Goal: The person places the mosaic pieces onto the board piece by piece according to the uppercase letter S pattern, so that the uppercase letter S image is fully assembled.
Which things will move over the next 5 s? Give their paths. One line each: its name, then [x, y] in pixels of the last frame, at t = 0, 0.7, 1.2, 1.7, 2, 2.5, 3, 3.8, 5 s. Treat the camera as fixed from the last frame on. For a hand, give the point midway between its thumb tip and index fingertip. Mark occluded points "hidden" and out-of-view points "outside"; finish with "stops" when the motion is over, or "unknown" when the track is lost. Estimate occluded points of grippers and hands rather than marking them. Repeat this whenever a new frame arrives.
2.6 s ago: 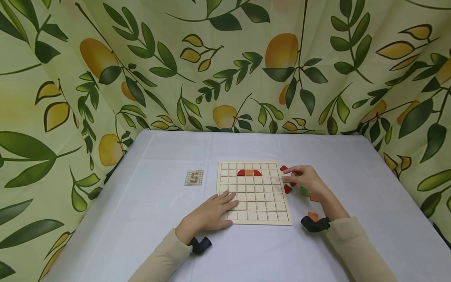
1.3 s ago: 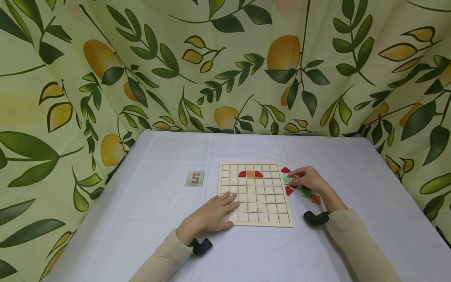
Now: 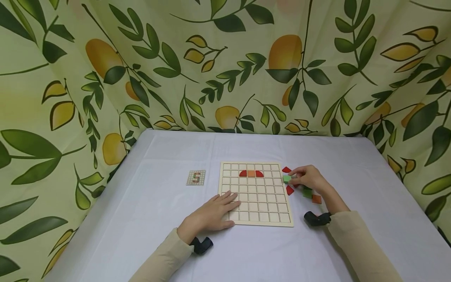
light green square tile: [287, 179] [280, 178] [272, 178] [265, 178] [259, 179] [251, 179] [247, 179] [243, 180] [243, 181]
right hand: [292, 180] [285, 180] [277, 180] [270, 180] [264, 181] [256, 181] [251, 182] [247, 183] [247, 182]

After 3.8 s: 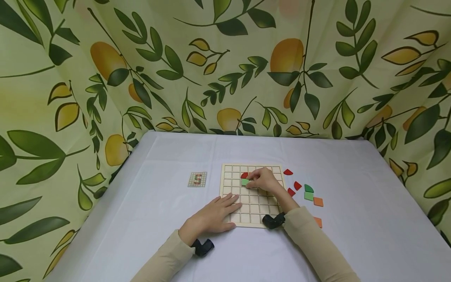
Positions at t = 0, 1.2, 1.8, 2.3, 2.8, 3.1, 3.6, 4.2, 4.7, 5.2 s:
right hand: [248, 185] [248, 184] [255, 186] [262, 187] [271, 189] [278, 189] [293, 189] [311, 189] stops

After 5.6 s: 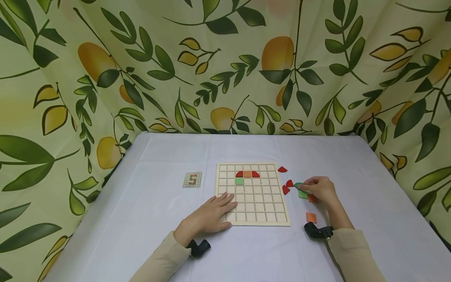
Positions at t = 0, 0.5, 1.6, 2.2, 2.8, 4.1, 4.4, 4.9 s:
dark green quarter-circle tile: [298, 186] [298, 185] [296, 184] [288, 182] [283, 182] [265, 184] [260, 185] [251, 187]
right hand: [307, 189] [304, 188] [301, 188] [293, 185] [287, 185] [270, 186] [265, 187] [256, 190]

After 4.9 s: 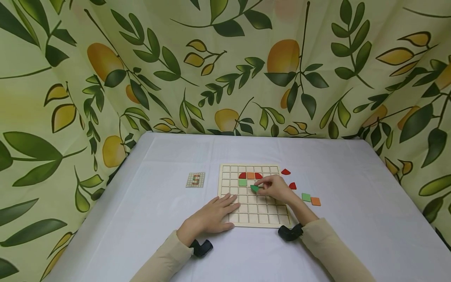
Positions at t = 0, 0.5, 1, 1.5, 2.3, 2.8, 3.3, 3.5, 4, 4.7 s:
dark green quarter-circle tile: [254, 189] [249, 190] [244, 189] stops
right hand: [259, 191] [252, 192] [248, 191] [246, 192] [246, 192] [248, 191] [255, 195] [258, 195] [270, 196] [290, 201]

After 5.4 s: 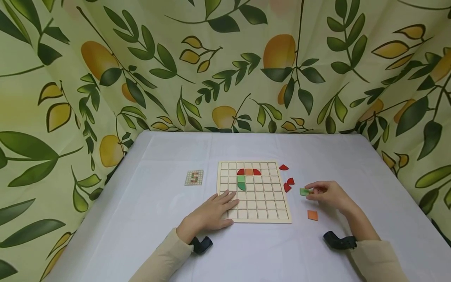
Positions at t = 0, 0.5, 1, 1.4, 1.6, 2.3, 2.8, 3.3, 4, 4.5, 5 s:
orange square tile: [313, 196] [313, 196] [314, 196] [313, 195] [313, 194] [306, 193] [294, 191] [286, 190] [271, 191] [261, 190] [253, 187]
right hand: [309, 196] [319, 198] [321, 200] [321, 198] [320, 198] [312, 196] [300, 194] [291, 193] [276, 192] [267, 192] [258, 188]

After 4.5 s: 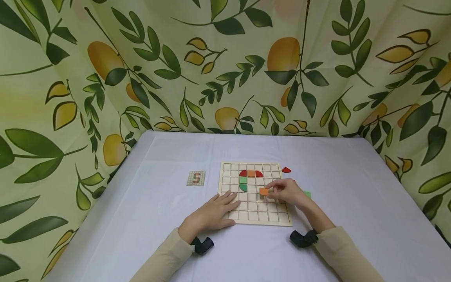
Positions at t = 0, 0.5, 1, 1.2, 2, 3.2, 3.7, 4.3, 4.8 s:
orange square tile: [264, 192] [255, 189] stops
right hand: [269, 194] [260, 190] [258, 189] [258, 189] [257, 189] [279, 190] [290, 187] [296, 185] [296, 185]

